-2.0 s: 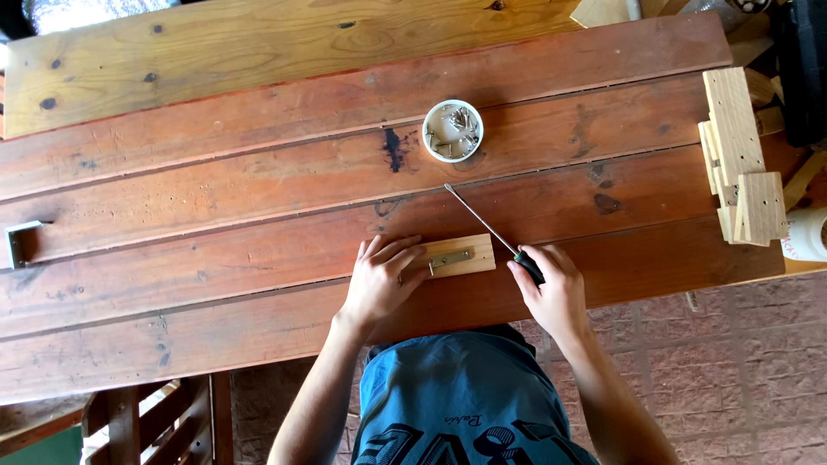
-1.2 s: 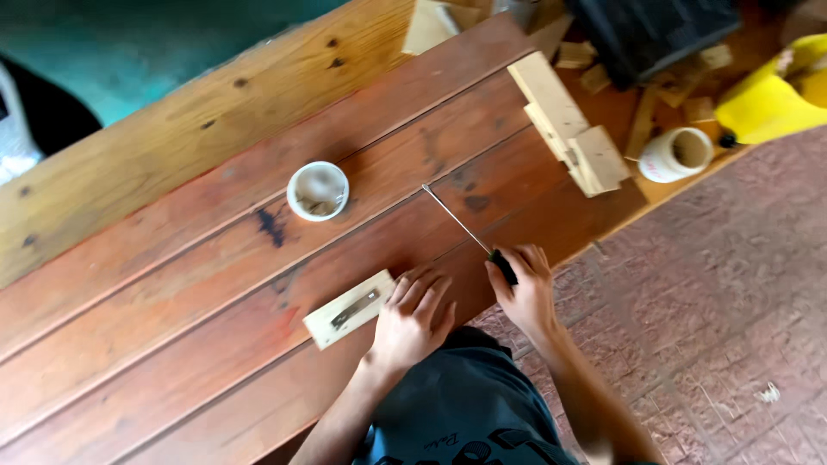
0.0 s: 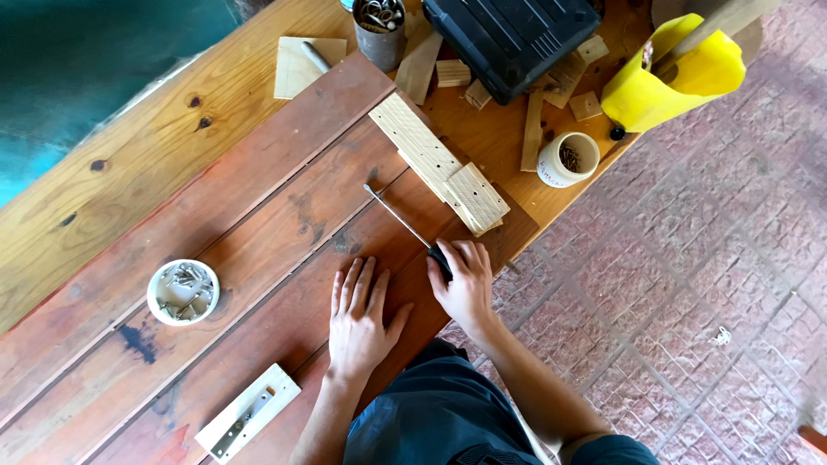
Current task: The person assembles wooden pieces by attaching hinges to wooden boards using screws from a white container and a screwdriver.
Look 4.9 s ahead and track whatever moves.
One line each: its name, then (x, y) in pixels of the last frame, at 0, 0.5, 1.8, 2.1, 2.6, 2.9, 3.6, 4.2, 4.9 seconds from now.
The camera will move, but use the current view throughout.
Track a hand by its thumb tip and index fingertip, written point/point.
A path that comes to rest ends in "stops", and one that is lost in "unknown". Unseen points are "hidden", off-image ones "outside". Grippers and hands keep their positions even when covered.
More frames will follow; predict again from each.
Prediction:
wooden board with metal bracket: (248, 415) (248, 415) (248, 415) (248, 415) (248, 415) (248, 415) (248, 415) (241, 420) (250, 398)
short wooden block with holes: (477, 196) (477, 196) (477, 196) (477, 196) (476, 203) (423, 264) outside outside (199, 412)
left hand: (412, 299)/(388, 271) (386, 319)/(373, 299) (391, 341)/(383, 322) (425, 302)/(414, 282) (424, 298)/(411, 280) (419, 322)/(401, 307) outside outside (209, 426)/(198, 428)
right hand: (432, 257)/(437, 244) (426, 267)/(432, 251) (475, 272)/(500, 256) (477, 239)/(513, 205) (480, 226)/(506, 200) (440, 294)/(457, 250) outside/(246, 453) (260, 431)/(236, 407) (246, 430)/(246, 398)

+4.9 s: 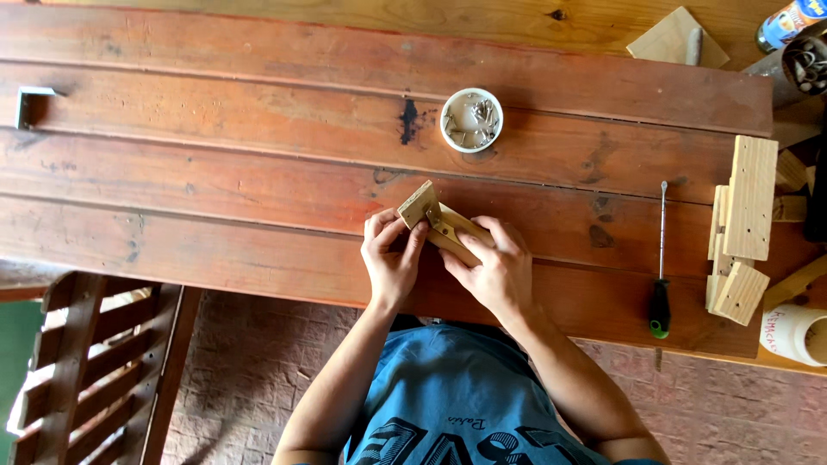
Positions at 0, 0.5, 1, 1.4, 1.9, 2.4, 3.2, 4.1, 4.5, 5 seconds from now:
wooden board with metal bracket: (455, 234) (452, 209) (445, 251) (441, 259) (440, 261) (440, 263) stops
short wooden block with holes: (419, 207) (423, 171) (439, 190) (446, 198) (443, 197) (463, 210) (449, 206) (456, 205) (453, 216) (454, 214)
left hand: (425, 222)/(419, 216) (439, 189)/(432, 178) (454, 221)/(447, 208) (455, 234)/(451, 208) (458, 236)/(450, 224) (455, 239)/(448, 225) (457, 241)/(451, 228) (455, 237)/(444, 197) (455, 252)/(444, 213) (454, 250)/(446, 228)
right hand: (435, 250)/(456, 231) (431, 224)/(453, 210) (455, 216)/(466, 196) (463, 217)/(462, 207) (459, 218)/(458, 207) (480, 204)/(494, 179) (446, 220)/(458, 195) (453, 217)/(464, 197) (444, 227)/(457, 212) (445, 227)/(457, 211)

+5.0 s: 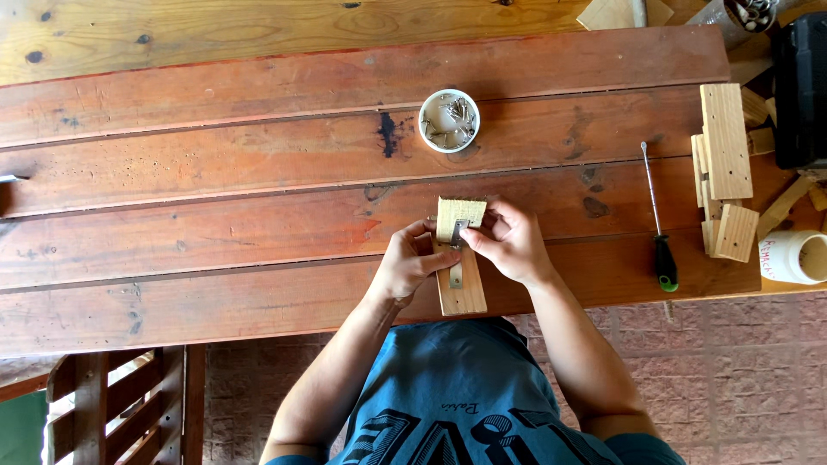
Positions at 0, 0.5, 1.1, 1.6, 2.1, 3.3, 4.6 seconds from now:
wooden board with metal bracket: (459, 273) (456, 274) (459, 271) (459, 268) (461, 267) (459, 251) (456, 246)
short wooden block with holes: (460, 220) (456, 222) (457, 217) (452, 214) (455, 212) (447, 197) (443, 192)
left hand: (466, 254)/(452, 234) (466, 256)/(454, 237) (467, 251)/(459, 239) (468, 251)/(460, 238) (468, 249)/(460, 233) (463, 231)/(458, 219) (460, 224)/(453, 212)
right hand: (455, 234)/(464, 216) (451, 233)/(462, 223) (455, 229)/(463, 212) (458, 226)/(466, 203) (457, 225)/(467, 203) (469, 137)/(469, 126) (486, 178)/(479, 165)

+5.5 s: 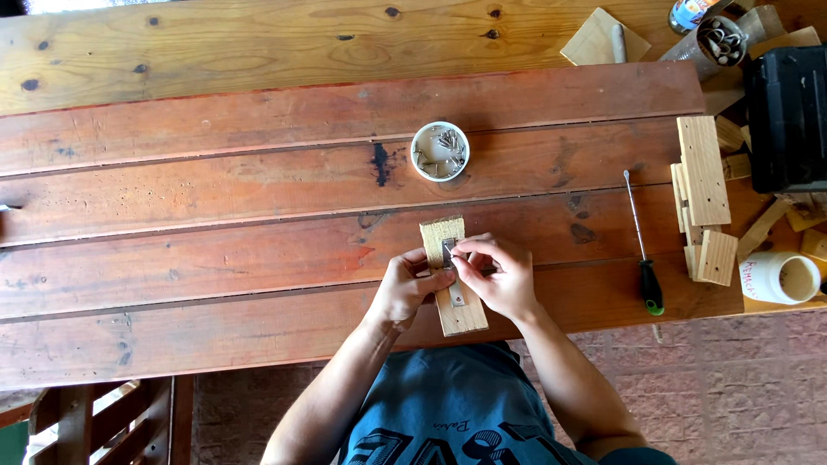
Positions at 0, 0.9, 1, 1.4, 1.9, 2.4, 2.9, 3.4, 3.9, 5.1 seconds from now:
wooden board with metal bracket: (457, 296) (466, 299) (470, 299) (488, 300) (499, 298) (490, 297) (479, 298) (480, 302) (482, 298) (610, 268)
short wooden block with holes: (443, 240) (454, 242) (459, 242) (482, 243) (496, 242) (486, 241) (476, 243) (478, 250) (481, 241) (608, 223)
left hand: (464, 274)/(455, 258) (471, 276)/(463, 261) (476, 277)/(468, 261) (496, 278)/(488, 262) (507, 273)/(498, 261) (496, 273)/(485, 259) (487, 274)/(478, 259) (482, 279)/(476, 261) (481, 270)/(480, 256) (613, 254)/(610, 242)
right hand: (453, 259)/(457, 246) (473, 260)/(469, 263) (481, 260)/(478, 263) (500, 256)/(495, 252) (513, 252)/(512, 254) (501, 253)/(497, 249) (484, 253)/(485, 252) (487, 260)/(492, 261) (488, 258)/(502, 262) (653, 277)/(687, 262)

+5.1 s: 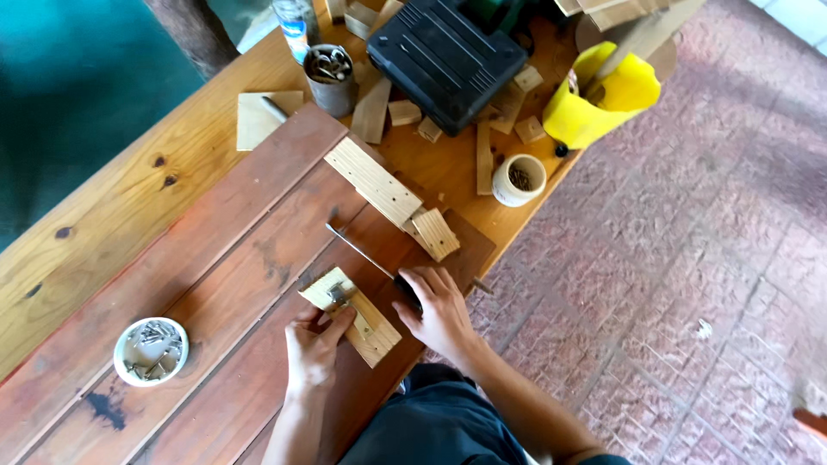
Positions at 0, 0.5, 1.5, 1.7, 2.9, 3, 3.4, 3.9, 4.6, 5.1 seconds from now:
screwdriver with black and green handle: (379, 267) (359, 269) outside outside outside outside outside outside (223, 460) (230, 450)
wooden board with metal bracket: (362, 320) (332, 339) outside outside (155, 463) (152, 464) (155, 457) (153, 459) (157, 458) (166, 450)
short wooden block with holes: (328, 289) (291, 311) (107, 463) (108, 455) (106, 457) (102, 458) (109, 447) (112, 446) (120, 443) (131, 436)
left hand: (352, 309)/(346, 300) (322, 325)/(310, 316) outside/(126, 458) outside/(131, 453) (138, 462)/(123, 450) (136, 463)/(121, 452) (134, 458)/(118, 447) (134, 459)/(117, 450) (138, 459)/(123, 448) (149, 453)/(126, 444)
right hand: (396, 298)/(402, 271) (384, 289)/(379, 279) outside outside outside outside outside outside/(252, 464) outside/(258, 455) outside/(267, 448)

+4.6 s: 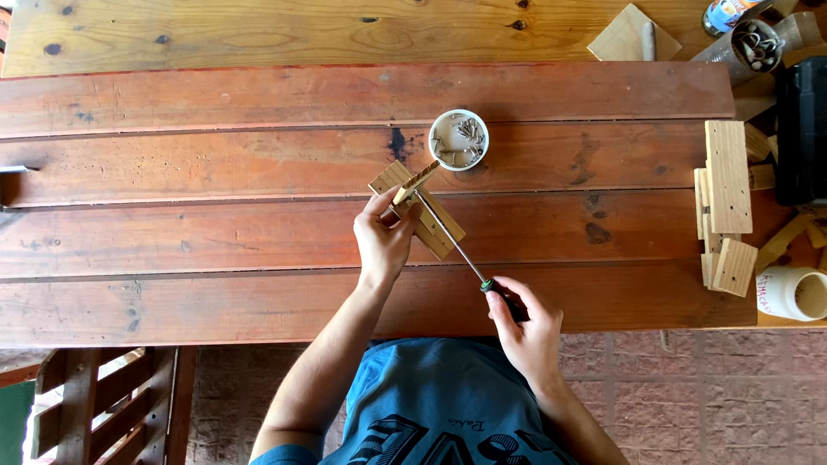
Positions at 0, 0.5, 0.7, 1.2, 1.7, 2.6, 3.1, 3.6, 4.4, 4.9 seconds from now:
screwdriver with black and green handle: (470, 262) (477, 260) (474, 262) (478, 260) (480, 259) (506, 262) (577, 271) (684, 243) (672, 243) (672, 243)
wooden board with metal bracket: (424, 216) (428, 216) (430, 218) (432, 218) (434, 220) (465, 220) (534, 222) (591, 244) (588, 249) (494, 258)
short wooden block with holes: (416, 183) (421, 185) (420, 184) (423, 185) (424, 185) (459, 183) (525, 181) (587, 198) (594, 210) (518, 239)
left hand: (419, 205)/(411, 188) (421, 207)/(411, 187) (426, 206)/(413, 185) (427, 205)/(414, 186) (427, 210)/(416, 189) (460, 207)/(450, 186) (532, 208)/(529, 192) (595, 224)/(584, 214) (595, 232)/(581, 218) (499, 253)/(500, 215)
right hand: (491, 299)/(495, 283) (491, 294)/(506, 285) (492, 295)/(507, 289) (495, 294)/(509, 287) (494, 294)/(506, 285) (516, 296)/(525, 290) (598, 312)/(588, 304) (683, 270)/(700, 266) (680, 263)/(718, 252) (523, 246)/(530, 236)

